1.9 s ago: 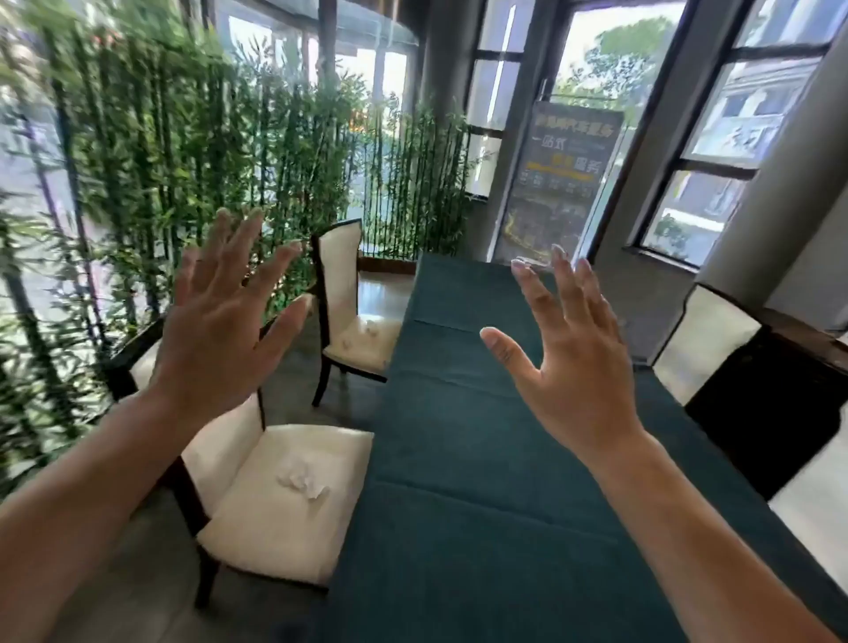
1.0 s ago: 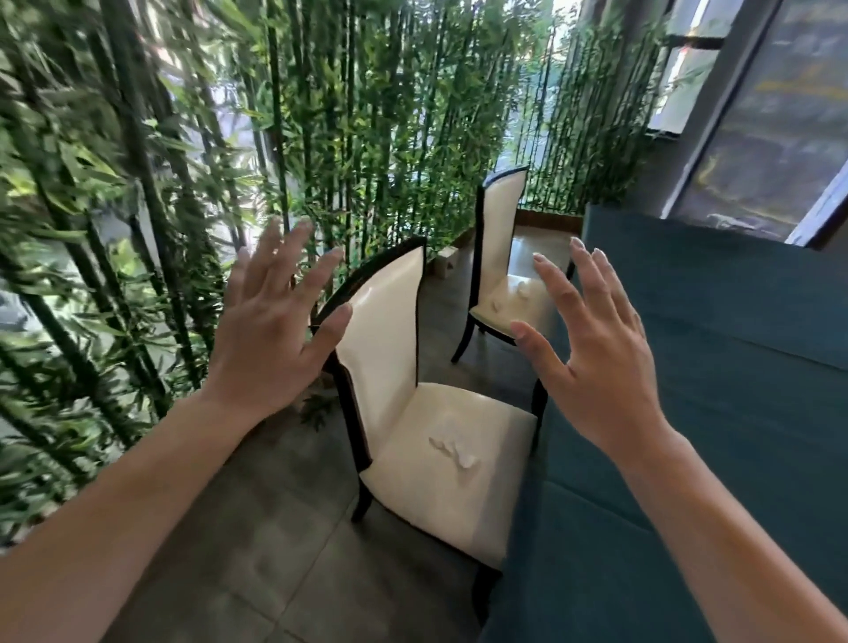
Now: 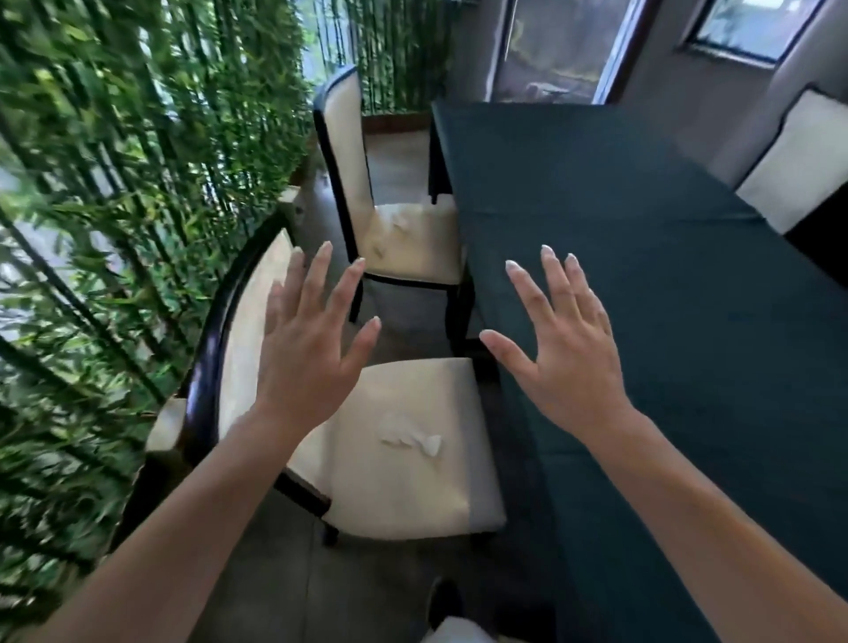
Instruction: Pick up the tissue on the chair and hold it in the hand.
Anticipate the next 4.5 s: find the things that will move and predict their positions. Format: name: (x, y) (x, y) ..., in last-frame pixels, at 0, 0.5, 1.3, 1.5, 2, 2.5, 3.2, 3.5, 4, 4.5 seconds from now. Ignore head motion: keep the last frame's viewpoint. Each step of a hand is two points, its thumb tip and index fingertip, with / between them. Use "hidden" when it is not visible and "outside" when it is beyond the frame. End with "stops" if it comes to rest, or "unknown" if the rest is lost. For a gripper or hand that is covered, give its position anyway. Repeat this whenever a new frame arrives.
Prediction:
crumpled white tissue: (398, 431) (398, 431) (398, 431) (398, 431) (398, 431) (397, 434) (403, 420) (394, 414) (401, 367) (328, 335)
crumpled white tissue: (428, 443) (428, 443) (428, 443) (428, 443) (428, 443) (424, 435) (417, 432) (438, 414) (476, 361) (437, 337)
left hand: (370, 318)/(355, 263) (394, 342)/(384, 312) (384, 412)/(377, 398) (389, 420)/(380, 405) (393, 434)/(384, 427) (389, 436)/(379, 434) (407, 414)/(409, 407) (411, 403)/(399, 416) (426, 356)/(413, 373) (349, 266)/(334, 252)
right hand: (492, 327)/(518, 262) (465, 341)/(478, 301) (426, 421)/(433, 400) (423, 433)/(427, 414) (424, 437)/(422, 428) (437, 423)/(441, 425) (415, 428)/(418, 422) (436, 404)/(444, 418) (465, 356)/(460, 355) (455, 276)/(438, 266)

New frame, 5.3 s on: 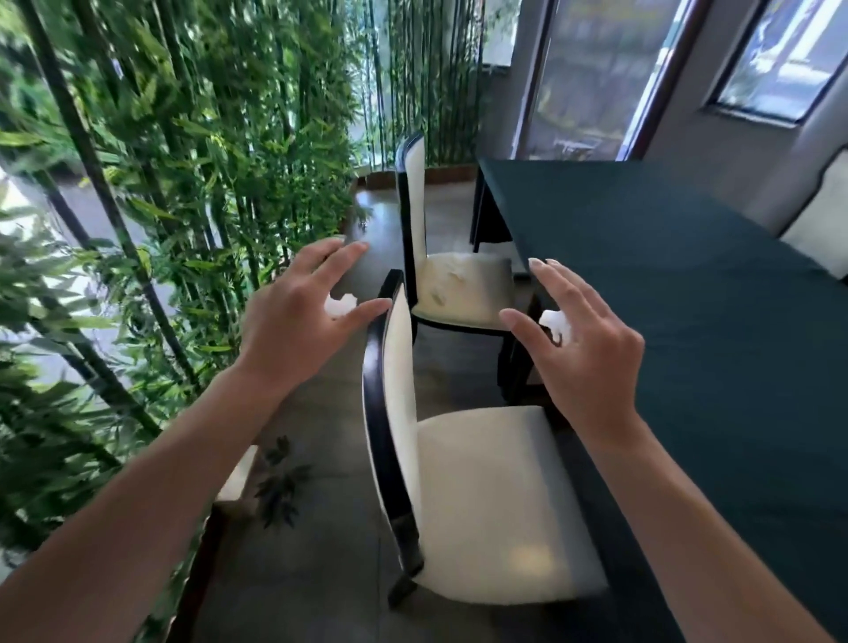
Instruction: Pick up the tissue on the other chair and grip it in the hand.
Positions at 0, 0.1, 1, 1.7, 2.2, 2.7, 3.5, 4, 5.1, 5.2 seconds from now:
crumpled white tissue: (341, 305) (349, 300) (355, 222) (352, 185) (399, 170) (407, 141) (438, 133) (445, 125) (450, 173) (448, 181)
crumpled white tissue: (555, 325) (563, 315) (501, 276) (466, 213) (482, 209) (460, 164) (491, 143) (500, 124) (489, 174) (489, 183)
left hand: (385, 300)/(360, 241) (392, 292)/(368, 237) (377, 216)/(379, 176) (369, 181)/(373, 152) (414, 171)/(419, 146) (415, 134)/(427, 121) (446, 132)/(452, 116) (455, 121)/(457, 109) (462, 177)/(449, 170) (460, 187)/(448, 181)
right hand: (511, 307)/(540, 266) (523, 297)/(552, 254) (472, 245)/(510, 216) (445, 187)/(475, 171) (465, 185)/(491, 176) (446, 142)/(467, 141) (481, 124)/(494, 127) (489, 109)/(499, 111) (478, 162)/(482, 162) (478, 172)/(483, 171)

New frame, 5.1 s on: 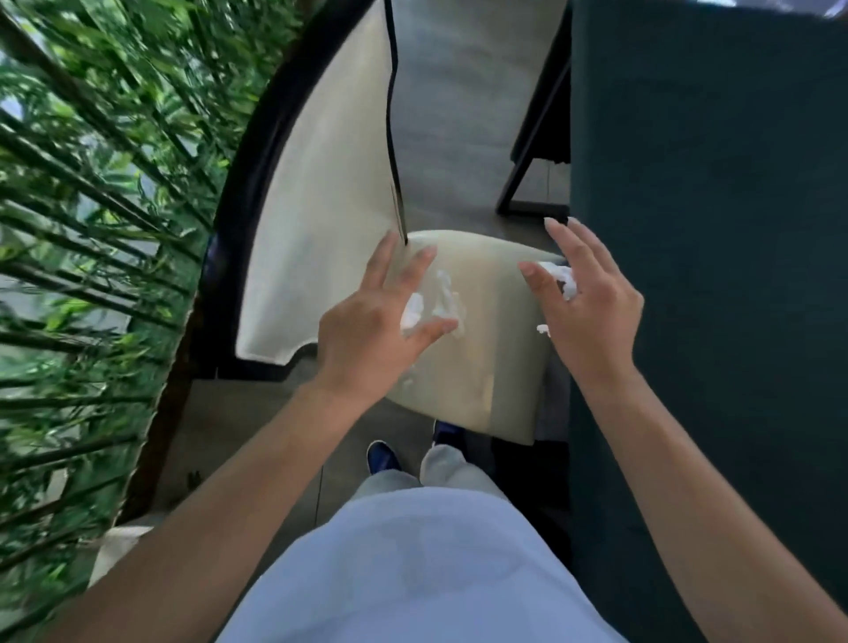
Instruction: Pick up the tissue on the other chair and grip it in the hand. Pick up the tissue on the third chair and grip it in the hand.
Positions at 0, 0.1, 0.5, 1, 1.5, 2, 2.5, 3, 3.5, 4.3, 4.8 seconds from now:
crumpled white tissue: (412, 310) (406, 326) (401, 348) hidden hidden hidden hidden hidden hidden hidden hidden
crumpled white tissue: (560, 280) (553, 300) (500, 311) (457, 284) hidden hidden hidden hidden hidden hidden hidden
crumpled white tissue: (408, 381) (408, 381) (408, 381) (408, 381) (408, 381) (394, 350) (392, 336) (367, 347) (310, 333) outside outside
crumpled white tissue: (447, 301) (447, 301) (447, 301) (447, 301) (447, 301) (445, 314) (455, 321) (456, 313) (503, 268) (337, 64) outside
left hand: (455, 317)/(426, 248) (446, 337)/(419, 274) (428, 348)/(406, 307) (419, 347)/(396, 324) (424, 364)/(406, 332) (399, 349)/(395, 330) (393, 344)/(402, 329) (382, 337)/(381, 327) (334, 326)/(358, 287) outside outside
right hand: (532, 255)/(553, 220) (523, 282)/(546, 249) (478, 299)/(497, 275) (442, 273)/(453, 261) (433, 310)/(441, 287) (443, 320)/(441, 306) (460, 322)/(450, 307) (434, 299)/(440, 308) (429, 261)/(452, 173) outside unknown

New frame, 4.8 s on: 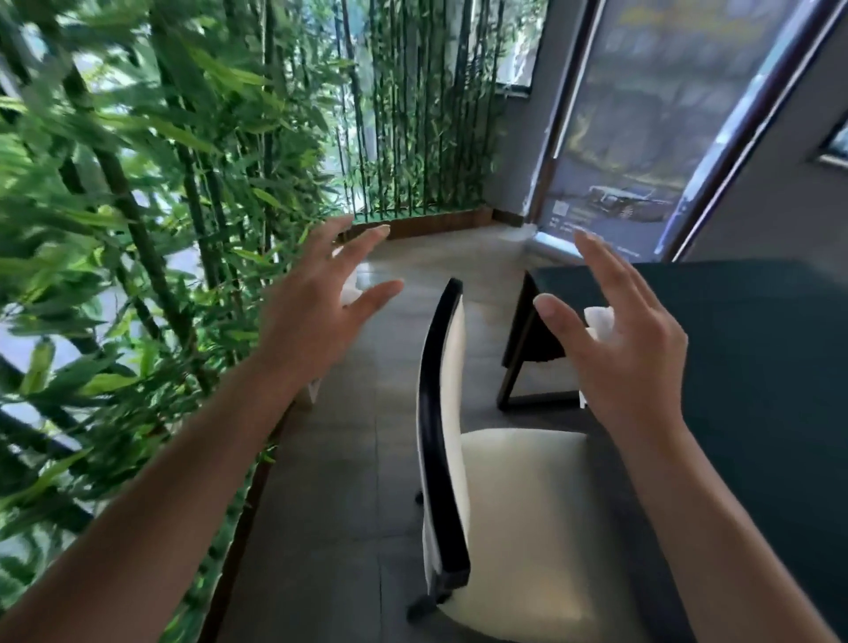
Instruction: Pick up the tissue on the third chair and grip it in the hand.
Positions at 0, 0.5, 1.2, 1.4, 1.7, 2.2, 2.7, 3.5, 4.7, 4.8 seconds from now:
crumpled white tissue: (351, 290) (459, 230) (494, 216) (506, 215) (507, 183) (515, 159) (564, 139) (630, 113) (757, 117) (768, 122)
crumpled white tissue: (599, 322) (654, 291) (550, 270) (566, 257) (581, 208) (561, 159) (550, 119) (643, 111) (760, 111) (772, 113)
left hand: (394, 280)/(377, 222) (493, 231)/(490, 201) (519, 225)/(534, 208) (531, 222)/(549, 210) (528, 192)/(544, 179) (533, 165)/(547, 157) (554, 119)/(571, 112) (644, 115)/(661, 111) (769, 122)/(788, 117) (779, 127)/(798, 122)
right hand: (547, 295)/(579, 236) (620, 273)/(657, 238) (583, 290)/(628, 287) (594, 274)/(633, 271) (595, 224)/(632, 219) (582, 177)/(611, 172) (568, 137)/(594, 131) (662, 121)/(690, 116) (780, 123)/(808, 124) (790, 128)/(819, 128)

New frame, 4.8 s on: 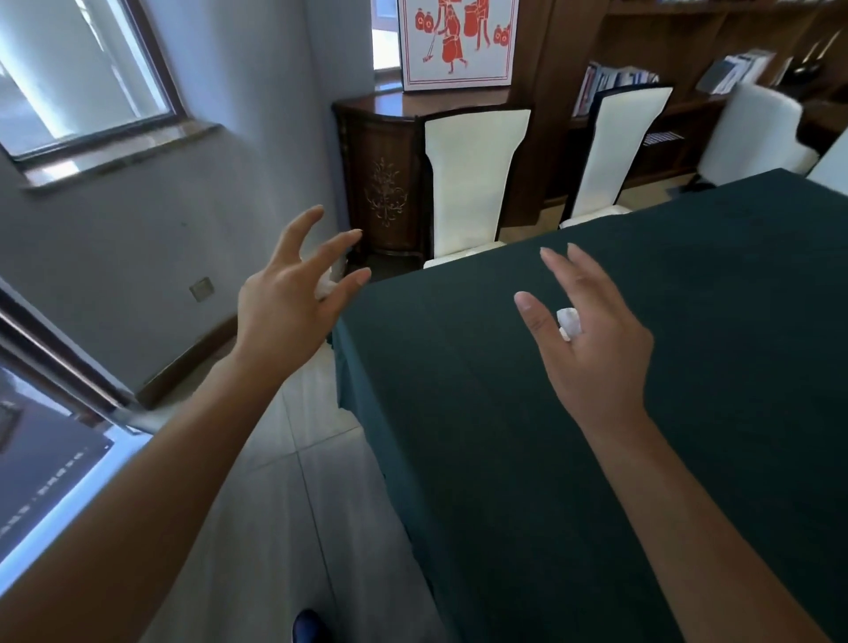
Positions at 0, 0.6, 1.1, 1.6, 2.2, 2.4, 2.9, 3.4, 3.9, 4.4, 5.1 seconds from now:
crumpled white tissue: (326, 284) (253, 167) (299, 117) (315, 94) (342, 97) (367, 96) (428, 109) (465, 127) (493, 166) hidden hidden
crumpled white tissue: (568, 323) (410, 185) (419, 131) (401, 109) (400, 110) (419, 113) (456, 128) (479, 133) (523, 177) hidden hidden
left hand: (364, 274)/(354, 237) (277, 159)/(276, 136) (318, 112)/(320, 93) (330, 91)/(334, 72) (352, 93)/(363, 82) (379, 93)/(389, 82) (436, 108)/(451, 102) (474, 125)/(485, 122) (503, 168)/(508, 166) (505, 199)/(508, 197) (491, 250)/(497, 250)
right hand: (528, 292)/(548, 252) (384, 160)/(409, 143) (401, 111)/(420, 101) (390, 92)/(407, 84) (395, 92)/(415, 89) (416, 96)/(434, 93) (458, 112)/(477, 112) (482, 123)/(499, 127) (523, 167)/(538, 172) (526, 209)/(539, 212) (509, 253)/(525, 254)

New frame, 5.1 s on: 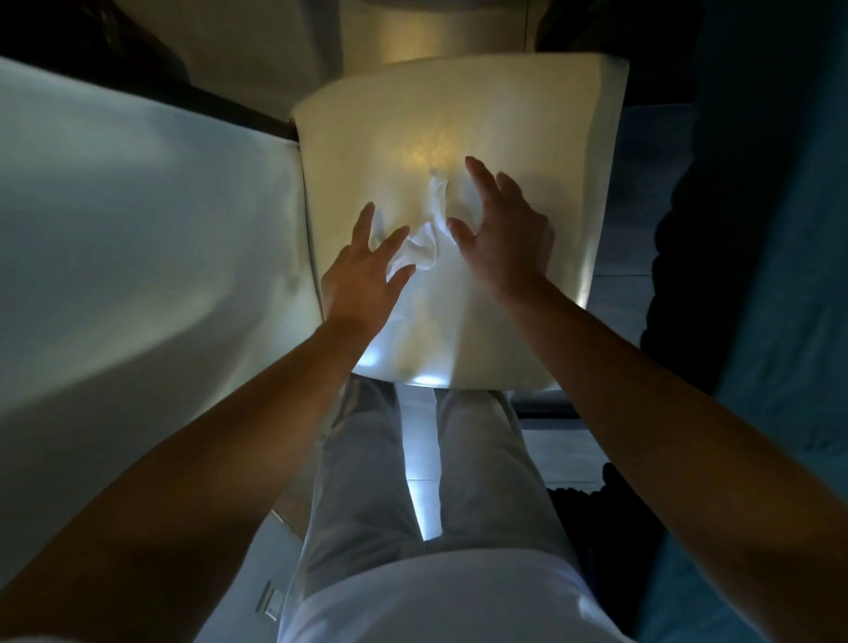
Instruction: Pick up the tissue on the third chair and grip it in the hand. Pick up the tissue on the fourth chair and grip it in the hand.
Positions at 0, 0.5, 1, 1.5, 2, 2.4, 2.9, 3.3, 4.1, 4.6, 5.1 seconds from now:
crumpled white tissue: (412, 252) (395, 284) (365, 291) (284, 359) outside hidden hidden hidden hidden hidden hidden
crumpled white tissue: (439, 206) (449, 223) (467, 260) (523, 393) outside hidden hidden hidden hidden hidden hidden
left hand: (413, 261)/(404, 220) (371, 273)/(376, 257) (331, 279)/(351, 277) (307, 342)/(301, 342) unknown
right hand: (453, 214)/(477, 153) (451, 241)/(446, 208) (480, 269)/(461, 258) (447, 324)/(459, 326) outside unknown

